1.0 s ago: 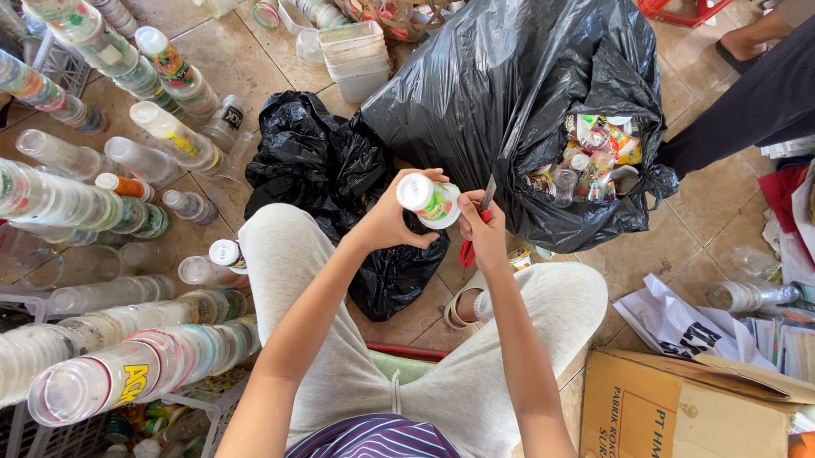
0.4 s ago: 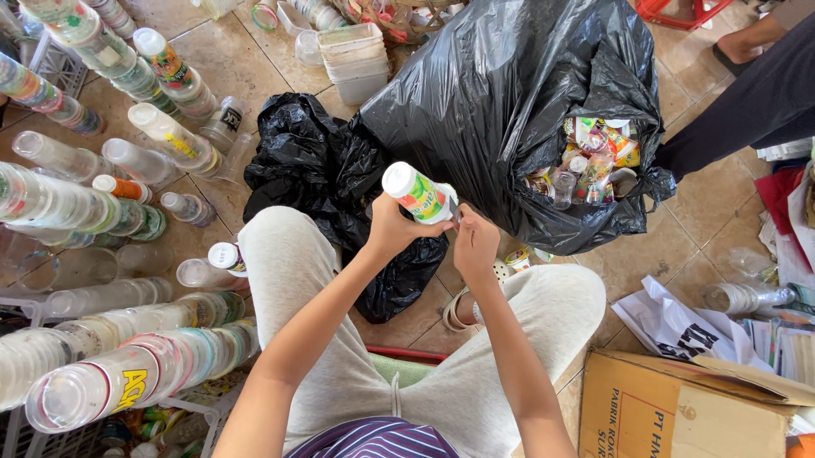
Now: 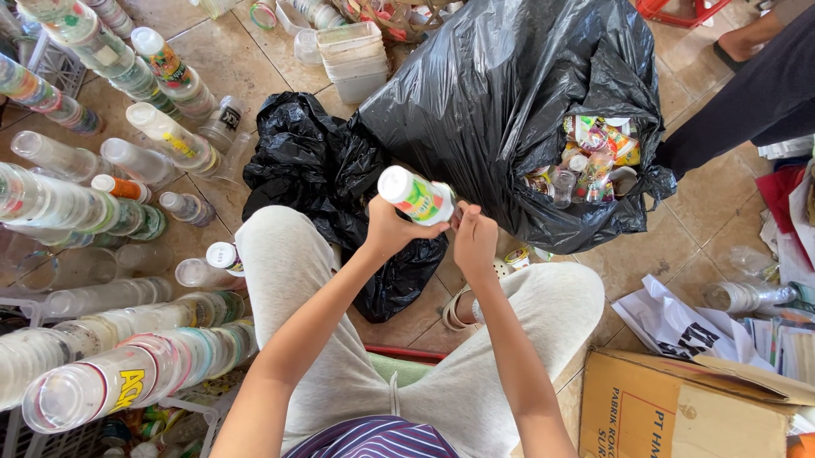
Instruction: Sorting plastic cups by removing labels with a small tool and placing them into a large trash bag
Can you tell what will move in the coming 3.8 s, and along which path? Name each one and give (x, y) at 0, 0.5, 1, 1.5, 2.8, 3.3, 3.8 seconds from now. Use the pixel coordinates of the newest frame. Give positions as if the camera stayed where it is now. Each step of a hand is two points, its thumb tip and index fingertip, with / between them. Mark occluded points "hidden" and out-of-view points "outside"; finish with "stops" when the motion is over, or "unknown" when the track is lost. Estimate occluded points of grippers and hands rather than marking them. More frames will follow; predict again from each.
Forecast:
white plastic cup with green and orange label: (416, 196) (419, 199) (424, 197) (419, 194) (405, 178) (404, 174) (409, 171)
left hand: (445, 228)/(422, 188) (443, 224)/(422, 181) (430, 235)/(420, 182) (435, 235)/(427, 176) (438, 214)/(381, 167) (435, 199)/(384, 163) (426, 195)/(389, 159)
right hand: (477, 204)/(456, 233) (477, 201)/(454, 211) (475, 198)/(451, 227) (484, 196)/(447, 235) (468, 210)/(447, 234) (463, 195)/(442, 228) (465, 195)/(441, 230)

